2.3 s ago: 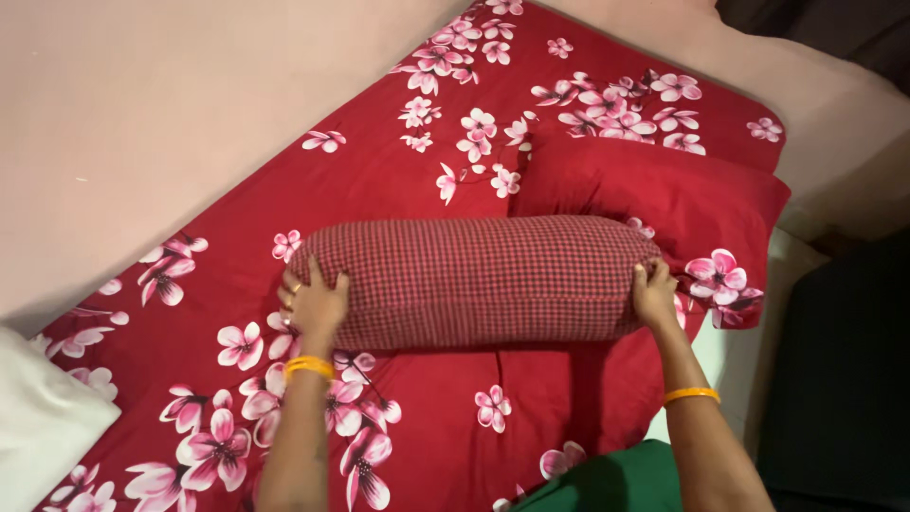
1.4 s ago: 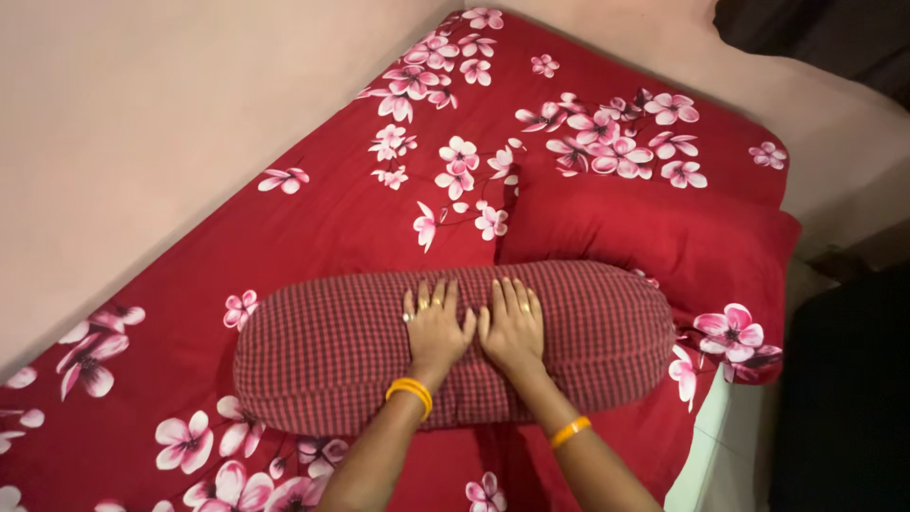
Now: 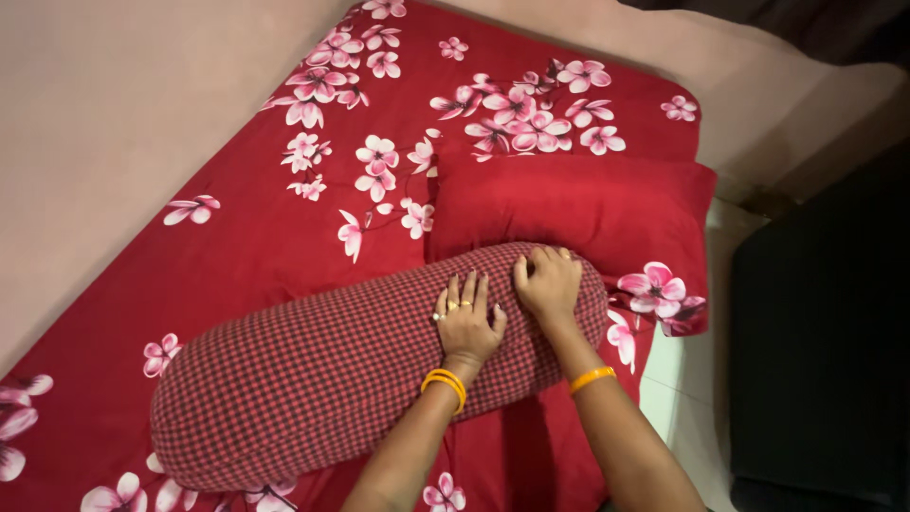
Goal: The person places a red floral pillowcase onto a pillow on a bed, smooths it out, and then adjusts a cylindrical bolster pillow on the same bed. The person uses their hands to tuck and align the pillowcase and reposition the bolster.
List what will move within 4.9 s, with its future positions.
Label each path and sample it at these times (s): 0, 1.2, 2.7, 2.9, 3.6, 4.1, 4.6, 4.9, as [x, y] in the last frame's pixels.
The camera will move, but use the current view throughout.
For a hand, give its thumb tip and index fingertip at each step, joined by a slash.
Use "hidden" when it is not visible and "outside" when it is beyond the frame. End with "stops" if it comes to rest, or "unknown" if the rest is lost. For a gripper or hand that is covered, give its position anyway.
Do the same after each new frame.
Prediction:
red checkered bolster pillow: [381, 366] [406, 431] [433, 471] [433, 488] [438, 426] [425, 463] outside [403, 485]
left hand: [497, 307]/[483, 277] [455, 395]/[426, 355] [316, 431]/[293, 434] [313, 473]/[285, 453] [319, 363]/[312, 374] [338, 407]/[308, 413] [316, 458]/[297, 480] [275, 462]/[256, 494]
right hand: [522, 258]/[533, 263] [446, 350]/[461, 334] [465, 391]/[474, 384] [354, 429]/[365, 406] [332, 396]/[335, 374] [379, 459]/[390, 388] [425, 458]/[459, 446] [429, 427]/[476, 440]

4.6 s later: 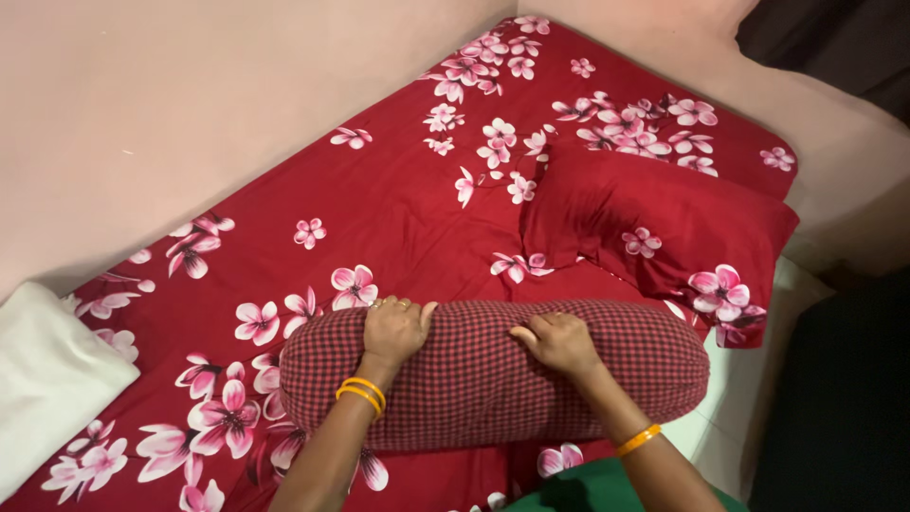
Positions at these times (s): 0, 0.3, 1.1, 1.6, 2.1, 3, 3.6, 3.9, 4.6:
red checkered bolster pillow: [493, 374] [508, 320] [484, 263] [484, 249] [480, 262] [484, 245] [476, 265] [466, 253] [467, 271]
left hand: [433, 305]/[413, 319] [425, 276]/[404, 297] [444, 257]/[425, 228] [444, 211]/[427, 191] [443, 257]/[425, 227] [445, 217]/[431, 196] [536, 269]/[520, 239] [559, 230]/[547, 204] [562, 273]/[552, 245]
right hand: [511, 333]/[539, 333] [536, 287]/[569, 304] [473, 257]/[486, 228] [468, 218]/[484, 198] [475, 267]/[490, 240] [475, 232]/[488, 209] [545, 267]/[556, 246] [567, 222]/[581, 203] [571, 263]/[587, 245]

